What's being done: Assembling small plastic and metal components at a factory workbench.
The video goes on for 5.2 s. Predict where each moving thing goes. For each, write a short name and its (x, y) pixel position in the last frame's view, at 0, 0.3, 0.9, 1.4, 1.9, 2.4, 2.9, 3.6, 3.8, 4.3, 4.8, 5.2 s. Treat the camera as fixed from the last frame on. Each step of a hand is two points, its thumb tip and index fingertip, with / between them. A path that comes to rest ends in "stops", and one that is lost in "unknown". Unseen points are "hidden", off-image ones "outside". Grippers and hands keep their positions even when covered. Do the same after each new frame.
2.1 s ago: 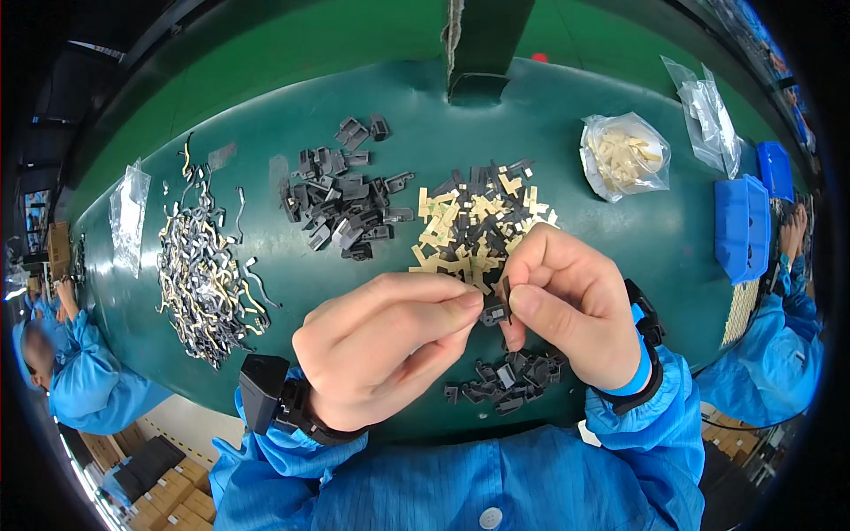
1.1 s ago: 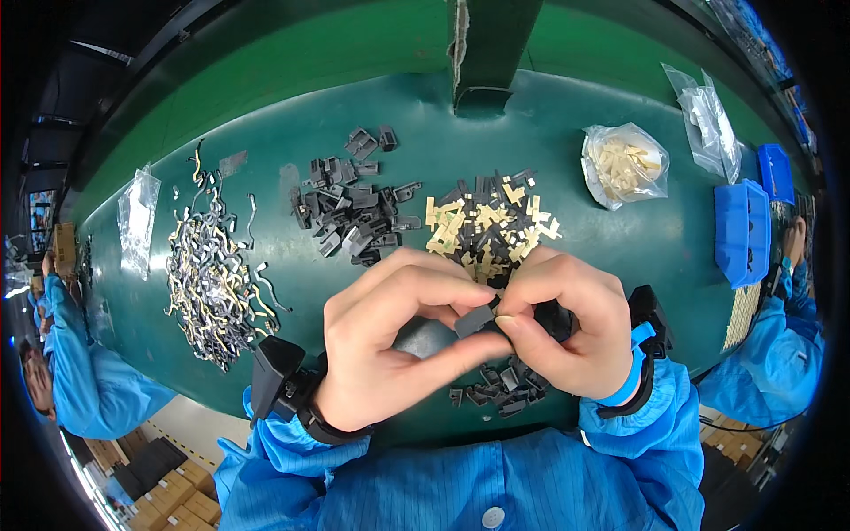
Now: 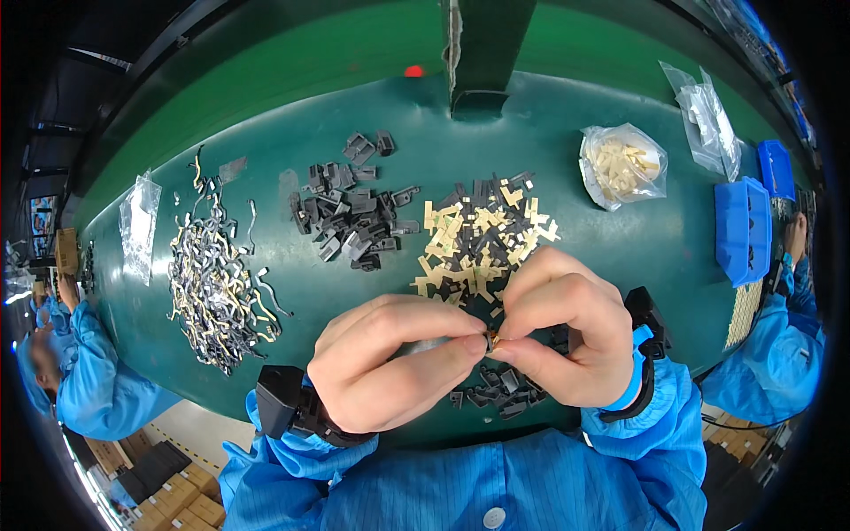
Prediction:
small black plastic housing: (483, 342) (488, 332) (447, 300) (463, 285) (482, 312) (485, 314) (489, 309) (486, 320) (486, 320) (483, 311) (486, 309) (480, 306)
black adhesive flex strip: (491, 341) (497, 328) (472, 298) (484, 289) (501, 314) (507, 319) (513, 318) (504, 317) (502, 322) (507, 323) (507, 315) (500, 309)
left hand: (469, 345)/(469, 344) (467, 343)/(475, 336) (456, 316)/(457, 271) (456, 290)/(477, 236) (471, 325)/(479, 290) (480, 333)/(477, 297) (488, 326)/(471, 300) (486, 333)/(466, 306) (478, 335)/(475, 312) (484, 325)/(470, 300) (489, 325)/(477, 301) (484, 320)/(470, 301)
right hand: (497, 345)/(504, 330) (503, 335)/(510, 323) (660, 167)/(664, 164) (533, 295)/(543, 262) (518, 323)/(509, 287) (510, 316)/(513, 306) (505, 318)/(519, 301) (507, 330)/(514, 291) (510, 328)/(510, 304) (514, 321)/(516, 309) (510, 307)/(520, 296) (508, 309)/(516, 300)

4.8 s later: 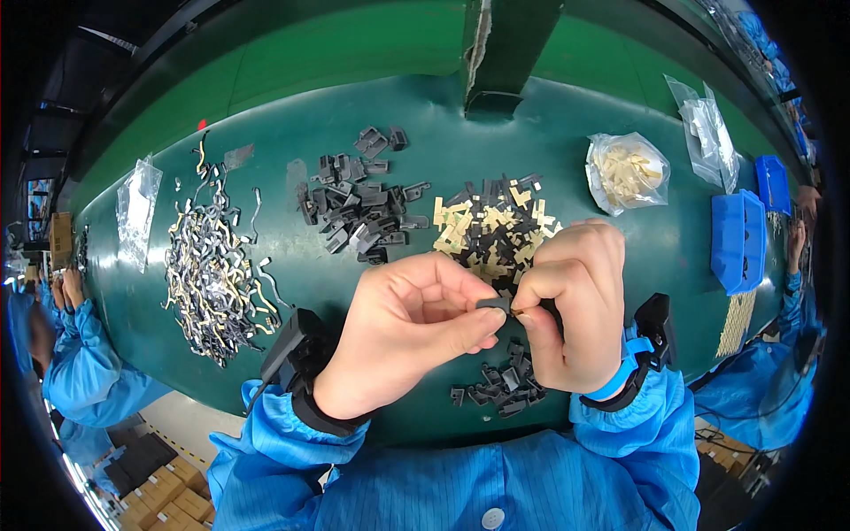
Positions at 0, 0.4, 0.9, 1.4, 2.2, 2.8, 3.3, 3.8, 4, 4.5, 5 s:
small black plastic housing: (493, 305) (486, 302) (487, 299) (502, 310) (515, 341) (506, 329) (474, 324) (475, 329) (461, 338) (369, 192) hidden
left hand: (496, 322)/(484, 297) (490, 316)/(477, 297) (484, 314)/(475, 297) (484, 321)/(485, 297) (496, 358)/(495, 326) (495, 342)/(490, 293) (461, 334)/(446, 314) (454, 328)/(463, 299) (438, 329)/(418, 325) (351, 205)/(343, 192) (423, 254)/(436, 236)
right hand: (515, 305)/(527, 294) (513, 307)/(523, 297) (513, 316)/(526, 283) (497, 337)/(514, 307) (533, 358)/(541, 336) (513, 332)/(525, 321) (486, 347)/(490, 316) (473, 345)/(490, 318) (457, 360)/(473, 328) (598, 221)/(602, 208) (518, 254)/(520, 231)

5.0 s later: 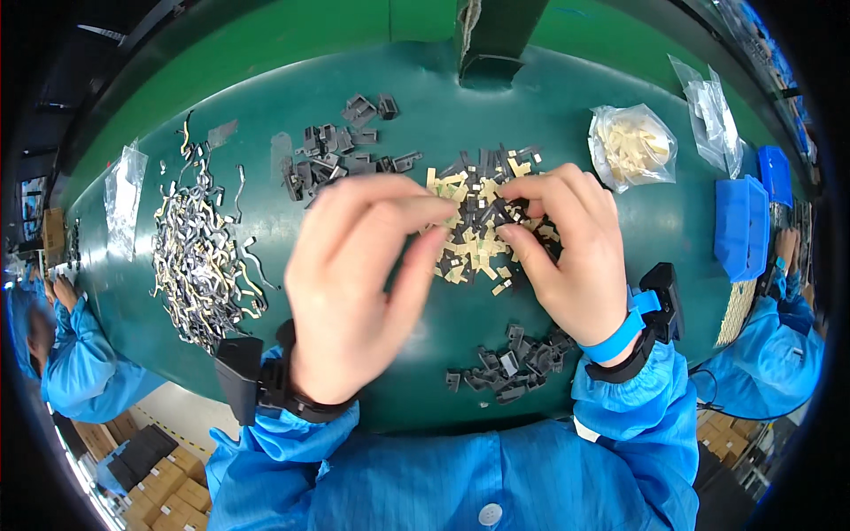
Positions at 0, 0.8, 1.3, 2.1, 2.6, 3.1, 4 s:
black adhesive flex strip: hidden (499, 225) (513, 219) (495, 265) (505, 270) hidden hidden
left hand: (417, 228)/(430, 207) (460, 269)/(489, 236) unknown
right hand: (517, 229)/(520, 205) (524, 228)/(530, 220) (522, 230)/(523, 215) (512, 286)/(518, 266) (500, 284)/(511, 276) unknown

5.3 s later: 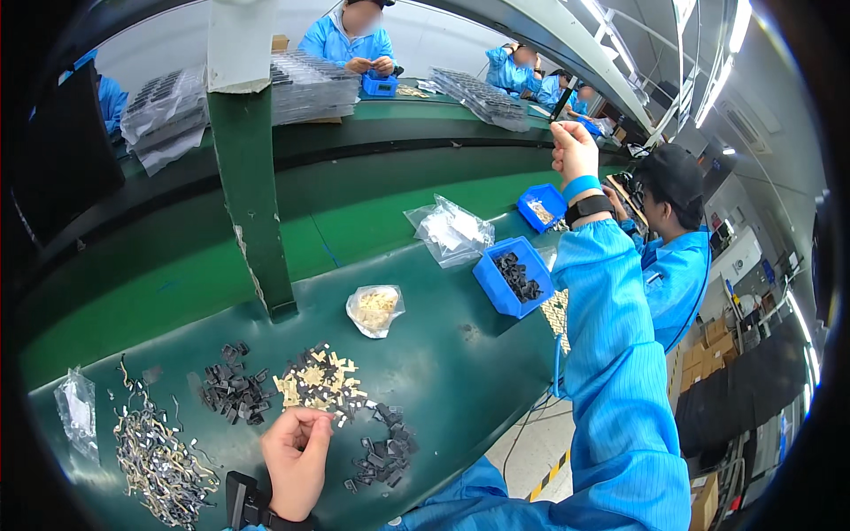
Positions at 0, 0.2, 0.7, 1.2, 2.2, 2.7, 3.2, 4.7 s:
black adhesive flex strip: (551, 123) (549, 125) (554, 120) (542, 124) (494, 110) (509, 115) (507, 106) hidden
left hand: (325, 420)/(327, 419) (328, 421)/(329, 419) (331, 420)/(332, 418) (333, 426)/(333, 426) (354, 440)/(355, 427) (396, 487)/(370, 431) (394, 492)/(352, 436) (388, 466)/(345, 420)
right hand: (552, 122)/(553, 125) (549, 124)/(552, 128) (555, 120)/(557, 125) (542, 124)/(544, 127) (494, 111)/(496, 112) (509, 116)/(511, 118) (507, 107)/(510, 108) (550, 112)/(552, 112)

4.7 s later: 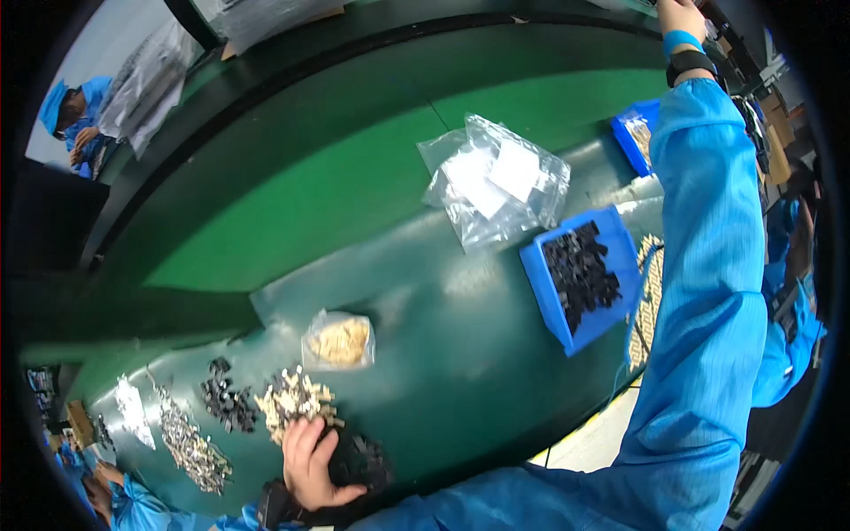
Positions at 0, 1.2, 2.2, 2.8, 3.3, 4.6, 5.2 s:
left hand: (370, 479)/(334, 432) outside/(704, 489) (619, 478)/(650, 446) (624, 478)/(635, 443) (626, 476)/(595, 490) (704, 315)/(689, 306) (680, 288)/(662, 275)
right hand: outside (707, 297)/(701, 305) unknown

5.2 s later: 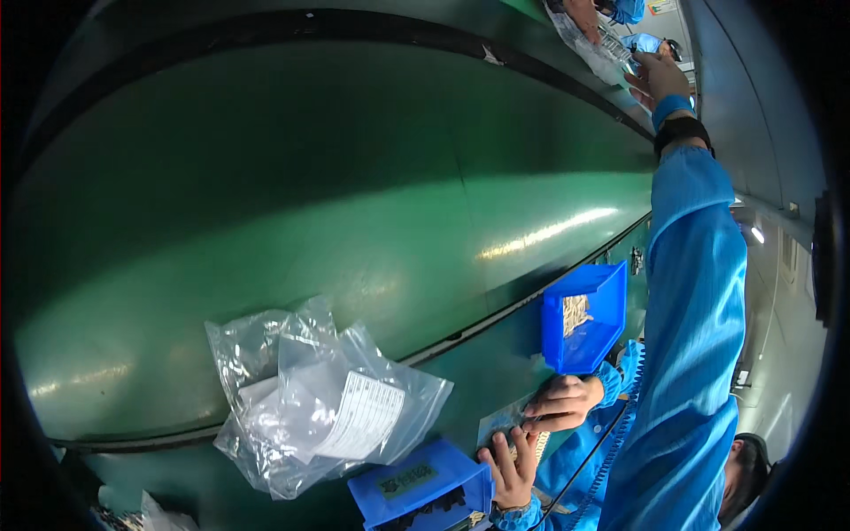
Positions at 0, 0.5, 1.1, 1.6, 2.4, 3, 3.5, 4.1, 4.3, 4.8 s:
black adhesive flex strip: (632, 53) (615, 37) (609, 37) hidden hidden hidden hidden hidden hidden hidden
left hand: (539, 434)/(522, 429) (542, 437)/(519, 430) (557, 443)/(538, 429) (560, 447)/(553, 440) outside outside outside outside outside outside
right hand: (637, 50)/(637, 52) (611, 37)/(615, 42) (611, 38)/(614, 44) (592, 28)/(597, 29) (595, 126)/(588, 108) (513, 450)/(523, 435) (513, 495)/(537, 467) unknown

